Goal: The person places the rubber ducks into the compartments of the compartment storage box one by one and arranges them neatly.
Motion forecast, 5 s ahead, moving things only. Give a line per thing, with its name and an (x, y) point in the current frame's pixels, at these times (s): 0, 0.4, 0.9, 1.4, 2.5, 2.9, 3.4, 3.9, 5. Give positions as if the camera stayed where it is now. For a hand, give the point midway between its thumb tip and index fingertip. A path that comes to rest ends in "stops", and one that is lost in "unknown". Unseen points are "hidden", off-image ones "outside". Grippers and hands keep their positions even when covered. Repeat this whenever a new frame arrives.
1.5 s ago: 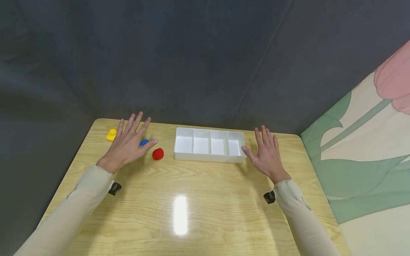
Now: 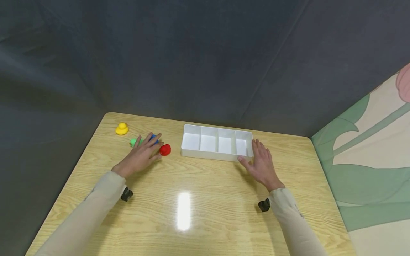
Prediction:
red rubber duck: (165, 150) (165, 150) (165, 150) (165, 150) (166, 149) (168, 143) (180, 137) (198, 135) (233, 142)
left hand: (167, 150) (168, 150) (169, 152) (170, 155) (171, 151) (173, 145) (185, 138) (203, 137) (239, 144)

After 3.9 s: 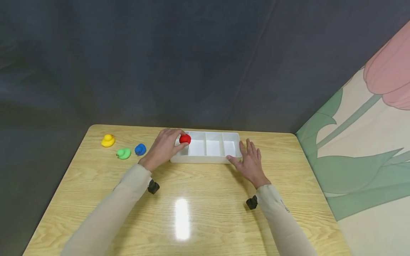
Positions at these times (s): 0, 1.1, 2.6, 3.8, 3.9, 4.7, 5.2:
red rubber duck: (185, 139) (220, 144) (231, 146) (231, 153) (231, 153) stops
left hand: (191, 141) (226, 146) (238, 147) (237, 151) (237, 152) (236, 149) (236, 148)

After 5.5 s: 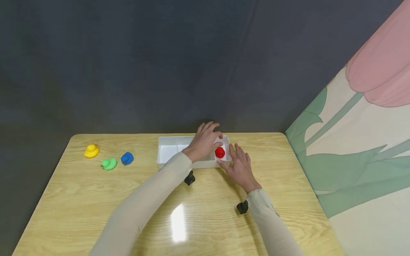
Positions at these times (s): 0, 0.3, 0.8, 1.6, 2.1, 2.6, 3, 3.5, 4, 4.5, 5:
blue rubber duck: (127, 159) (127, 159) (127, 159) (127, 159) (127, 158) (127, 158) (128, 153) (135, 146) (147, 143) (162, 143) (175, 144)
left hand: (227, 142) (216, 141) (169, 139) (129, 155) (131, 158) (131, 158) (132, 153) (140, 146) (152, 143) (168, 144) (180, 145)

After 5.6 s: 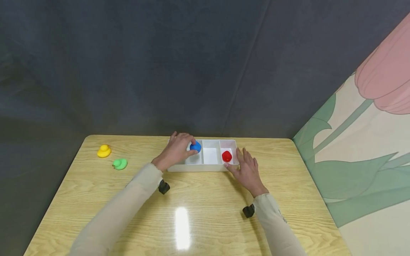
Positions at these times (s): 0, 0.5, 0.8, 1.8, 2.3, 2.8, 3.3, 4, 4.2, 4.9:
blue rubber duck: (195, 147) (206, 150) (210, 151) (213, 155) (212, 157) (212, 158) (212, 159) (209, 156) stops
left hand: (201, 149) (212, 151) (216, 153) (218, 157) (218, 155) (217, 153) (217, 158) (216, 155) (217, 149) (195, 143)

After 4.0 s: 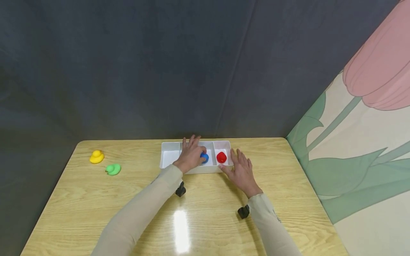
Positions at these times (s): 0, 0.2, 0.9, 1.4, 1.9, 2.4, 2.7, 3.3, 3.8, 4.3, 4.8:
green rubber duck: (113, 169) (113, 169) (113, 169) (113, 169) (113, 169) (113, 169) (113, 169) (116, 173) (115, 173) (118, 168) (126, 158)
left hand: (210, 156) (211, 151) (188, 146) (164, 149) (136, 154) (120, 165) (116, 169) (117, 173) (119, 174) (122, 168) (132, 159)

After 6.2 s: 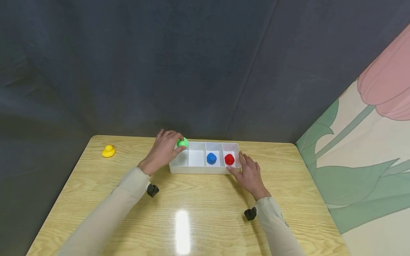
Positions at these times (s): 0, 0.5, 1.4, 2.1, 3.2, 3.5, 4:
green rubber duck: (183, 144) (193, 149) (196, 159) (194, 156) (196, 159) stops
left hand: (189, 145) (199, 150) (203, 153) (199, 152) (200, 155) (200, 154) (200, 158)

